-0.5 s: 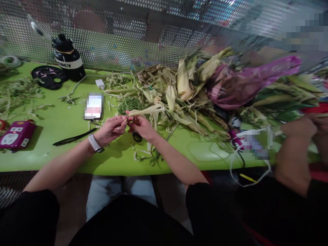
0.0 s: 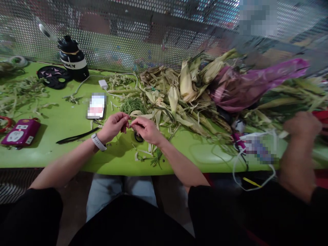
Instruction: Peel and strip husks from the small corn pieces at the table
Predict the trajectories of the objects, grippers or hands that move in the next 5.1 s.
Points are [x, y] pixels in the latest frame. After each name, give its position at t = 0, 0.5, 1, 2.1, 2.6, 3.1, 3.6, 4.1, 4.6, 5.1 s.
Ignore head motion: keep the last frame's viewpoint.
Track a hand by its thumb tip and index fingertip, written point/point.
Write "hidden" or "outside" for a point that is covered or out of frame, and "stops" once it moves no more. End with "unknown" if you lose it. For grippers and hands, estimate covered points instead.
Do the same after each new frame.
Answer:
small corn piece with pale husk: [133, 117] [134, 116] [134, 115] [136, 121] [136, 127] [139, 126] [138, 124] [139, 128] [141, 132] [142, 128]
left hand: [131, 117]/[129, 121] [130, 118]/[130, 118] [128, 117]/[130, 117] [135, 124]/[136, 117] [135, 129]/[136, 131] [138, 130]/[137, 131] [135, 127]/[135, 126] [137, 126]/[134, 127] [137, 137]/[137, 133] [137, 132]/[135, 130]
right hand: [132, 125]/[132, 127] [136, 118]/[139, 121] [131, 124]/[129, 125] [140, 114]/[139, 118] [137, 120]/[136, 123] [138, 116]/[137, 120] [141, 112]/[139, 116] [138, 114]/[138, 117] [137, 116]/[138, 117] [145, 111]/[150, 121]

